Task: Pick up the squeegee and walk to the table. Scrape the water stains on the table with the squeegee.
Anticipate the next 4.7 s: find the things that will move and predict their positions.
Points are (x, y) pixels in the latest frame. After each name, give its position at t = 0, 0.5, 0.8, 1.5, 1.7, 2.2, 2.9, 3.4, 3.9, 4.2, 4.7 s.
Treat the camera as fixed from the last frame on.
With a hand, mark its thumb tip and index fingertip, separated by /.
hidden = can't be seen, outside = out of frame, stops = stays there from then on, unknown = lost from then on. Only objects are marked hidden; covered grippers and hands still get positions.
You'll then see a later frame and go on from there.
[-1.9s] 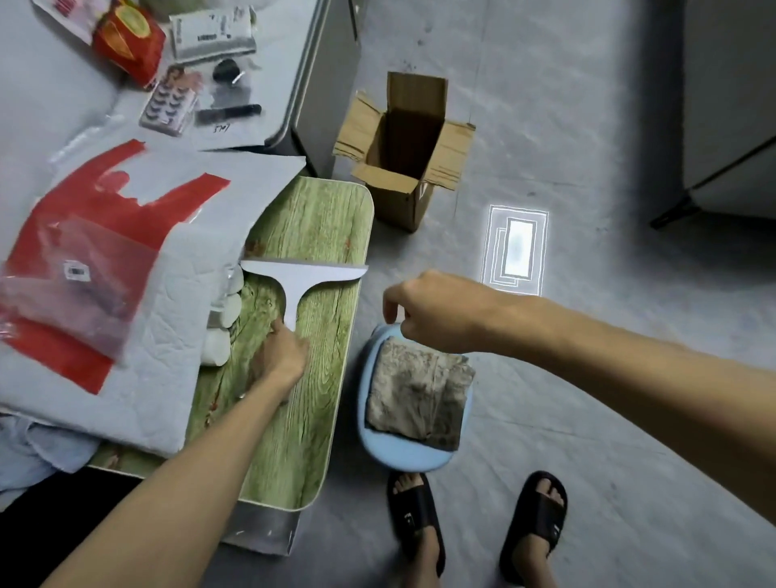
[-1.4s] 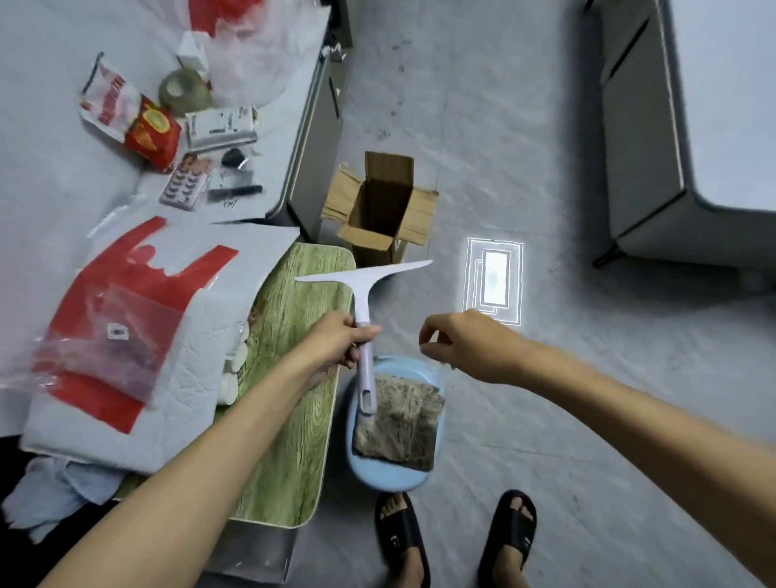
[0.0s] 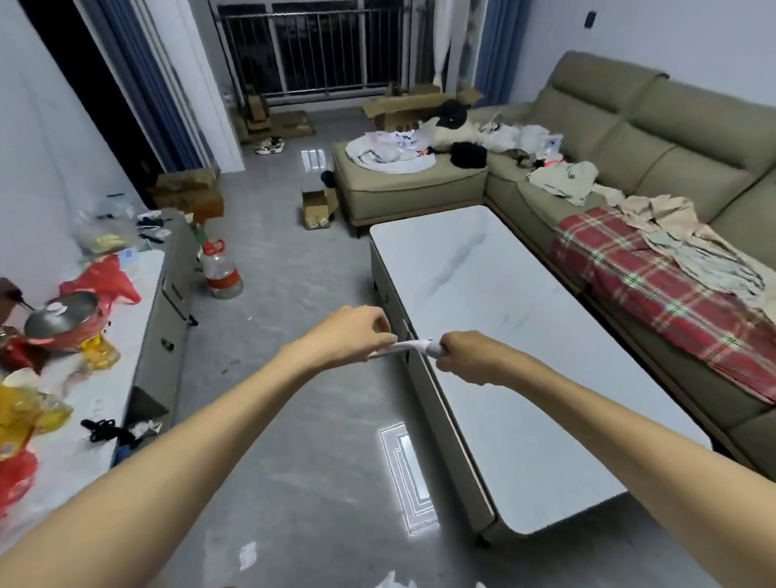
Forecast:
white squeegee: (418, 347) (419, 220) (415, 175) (453, 179) (464, 185) (484, 193) (466, 211) (481, 206) (494, 211) (489, 218) (482, 203)
left hand: (395, 340)/(387, 343) (403, 212)/(398, 215) (397, 174)/(393, 178) (421, 167)/(420, 170) (427, 186)/(428, 187) (428, 219)/(431, 221) (430, 218)/(432, 222) (429, 219)/(432, 223) (431, 219)/(433, 222) (431, 220)/(433, 223) (429, 213)/(430, 210)
right hand: (439, 356)/(443, 364) (440, 226)/(435, 234) (431, 186)/(429, 192) (453, 182)/(455, 185) (464, 189)/(465, 191) (482, 201)/(484, 200) (464, 212)/(468, 208) (477, 211)/(482, 208) (488, 212)/(495, 212) (481, 221)/(489, 219) (478, 207)/(485, 205)

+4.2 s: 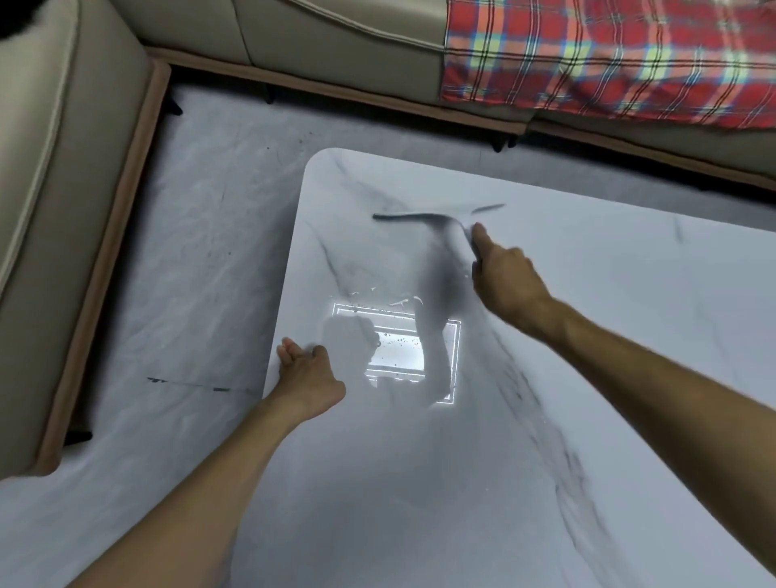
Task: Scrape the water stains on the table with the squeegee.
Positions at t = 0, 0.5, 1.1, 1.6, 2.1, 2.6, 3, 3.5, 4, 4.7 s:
white squeegee: (456, 217) (414, 205) (409, 336) (315, 352) (478, 348) (436, 339) (380, 408) (370, 417) (316, 512) (388, 541)
left hand: (327, 380)/(314, 358) (303, 379)/(299, 375) (266, 384)/(263, 387) (267, 410)/(263, 397) (313, 417)/(310, 410) (297, 432)/(297, 440) (279, 468)/(273, 459) (301, 508)/(294, 486) (249, 509)/(247, 500) (233, 552)/(227, 541)
right hand: (485, 267)/(476, 229) (440, 242)/(431, 206) (472, 370)/(431, 332) (376, 363)/(346, 345) (534, 366)/(505, 340) (499, 355)/(473, 332) (453, 411)/(420, 385) (447, 425)/(416, 400) (387, 512)/(359, 483) (453, 559)/(422, 527)

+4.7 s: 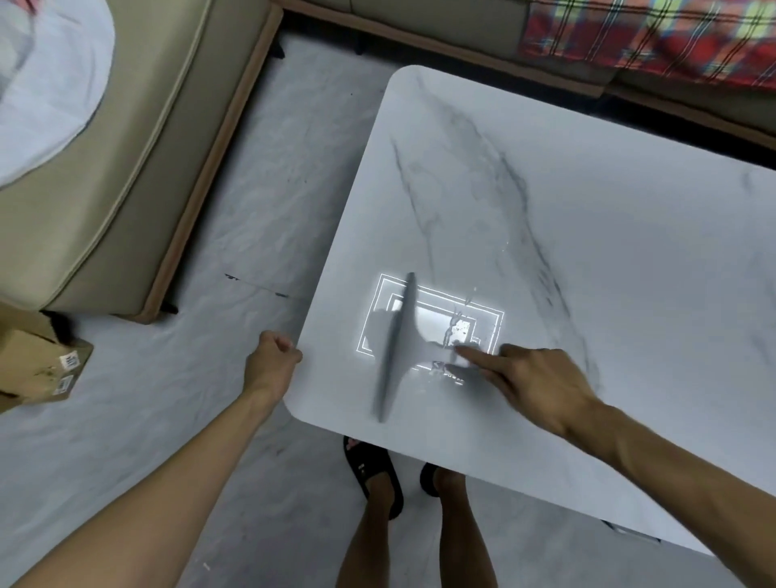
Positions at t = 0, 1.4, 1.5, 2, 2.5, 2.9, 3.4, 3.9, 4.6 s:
white squeegee: (415, 349) (466, 403) (524, 406) (458, 444) (587, 431) (378, 425) (490, 339) (428, 312) (603, 230)
left hand: (290, 355)/(287, 348) (373, 407)/(378, 394) (385, 408)/(389, 398) (410, 412)/(410, 409) (416, 431)/(417, 418) (344, 405)/(339, 396) (384, 395)/(380, 382) (379, 325)/(378, 333) (433, 291)/(435, 289)
right hand: (466, 368)/(444, 346) (543, 411)/(510, 391) (594, 419)/(563, 397) (515, 440)/(483, 426) (660, 443)/(627, 424) (432, 410)/(396, 403) (565, 357)/(542, 335) (484, 313)/(460, 301) (668, 243)/(645, 226)

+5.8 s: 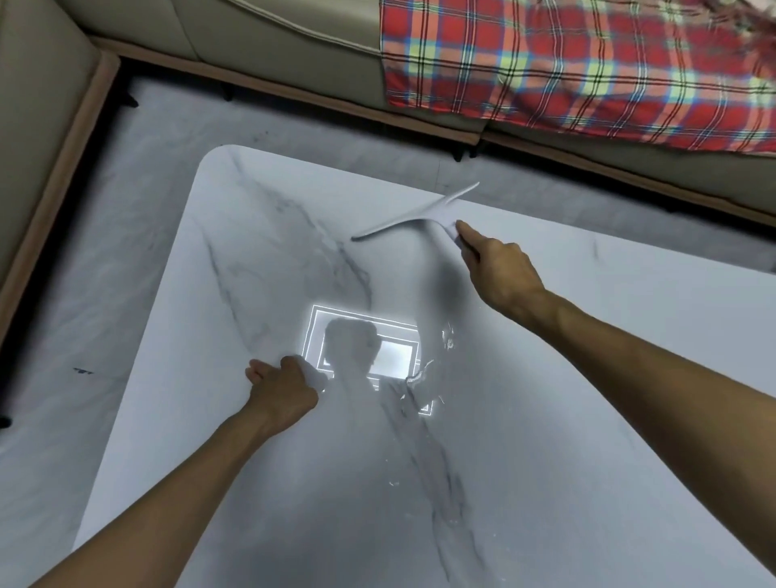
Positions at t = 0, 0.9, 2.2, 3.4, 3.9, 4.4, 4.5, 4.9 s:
white squeegee: (434, 215) (514, 269) (462, 383) (253, 507) (395, 391) (325, 538) (284, 579) (461, 508)
left hand: (297, 385)/(286, 370) (358, 365)/(342, 345) (275, 427)/(274, 416) (217, 528)/(214, 519) (265, 537)/(266, 530) (240, 567)/(246, 550) (239, 579)/(243, 561) outside/(284, 580)
right hand: (467, 250)/(458, 230) (553, 317)/(542, 289) (525, 423)/(499, 391) (307, 482)/(282, 466) (461, 409)/(444, 391) (388, 553)/(367, 521) (349, 572)/(323, 549) (536, 543)/(514, 507)

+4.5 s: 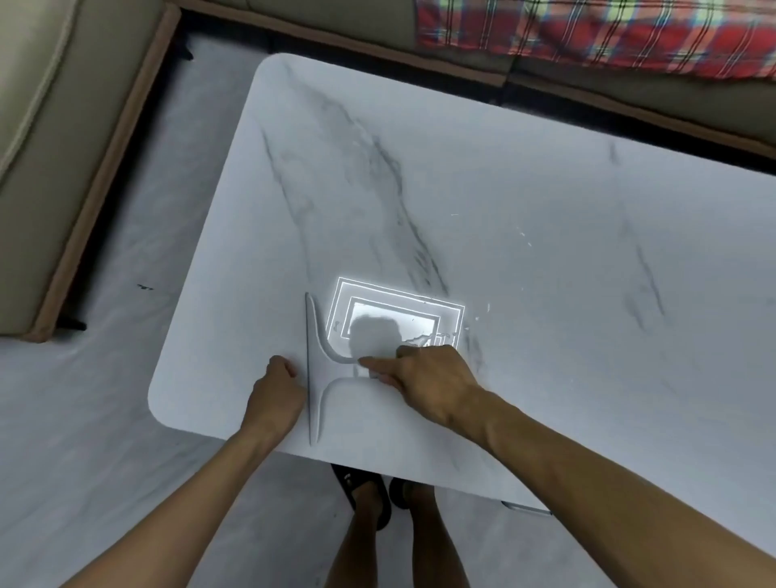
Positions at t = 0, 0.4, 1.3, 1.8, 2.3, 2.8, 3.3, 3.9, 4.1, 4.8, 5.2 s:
white squeegee: (329, 369) (477, 331) (356, 345) (460, 384) (494, 434) (441, 491) (449, 454) (428, 430) (520, 431) (506, 466) (659, 435)
left hand: (289, 386)/(292, 374) (320, 409)/(325, 396) (295, 392)/(296, 378) (348, 409)/(356, 400) (363, 463)/(362, 446) (363, 469)/(365, 462) (317, 445)/(321, 451) (356, 441)/(358, 456) (402, 442)/(399, 455) (449, 455)/(452, 471) (481, 470)/(475, 465)
right hand: (381, 366)/(359, 355) (541, 348)/(524, 330) (426, 353)/(406, 337) (535, 405)/(510, 380) (567, 445)/(542, 425) (495, 484)/(466, 470) (496, 457)/(473, 440) (496, 434)/(471, 415) (601, 446)/(574, 426) (562, 464)/(534, 451) (744, 445)/(702, 426)

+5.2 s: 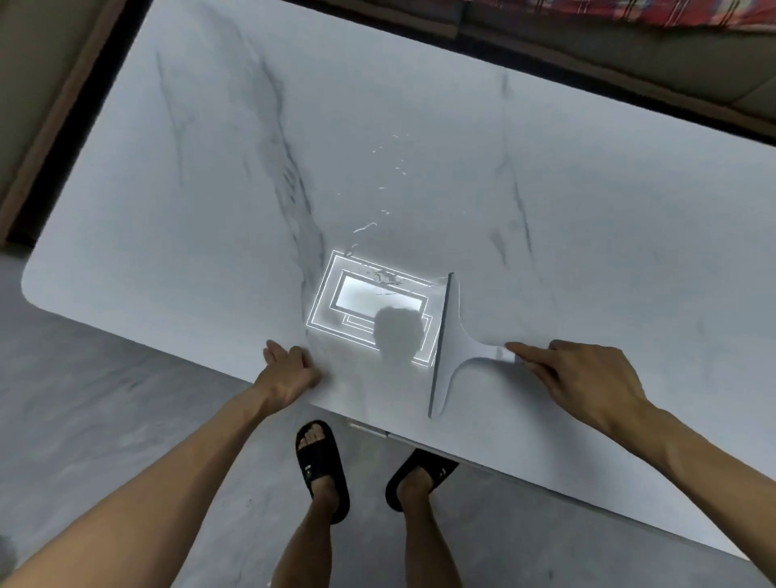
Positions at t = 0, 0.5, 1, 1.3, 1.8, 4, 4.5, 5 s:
white squeegee: (462, 347) (363, 372) (467, 317) (310, 359) (449, 276) (448, 149) (401, 18) (457, 89)
left hand: (310, 377)/(305, 372) (298, 376)/(300, 374) (289, 348)/(291, 349) (251, 329)/(255, 328) (272, 264)/(274, 268) (302, 184)/(299, 178) unknown
right hand: (531, 356)/(508, 342) (426, 361)/(400, 353) (534, 322)/(513, 311) (373, 343)/(343, 336) (515, 279)/(491, 265) (508, 158)/(496, 158) (431, 55)/(425, 46) (508, 111)/(493, 96)

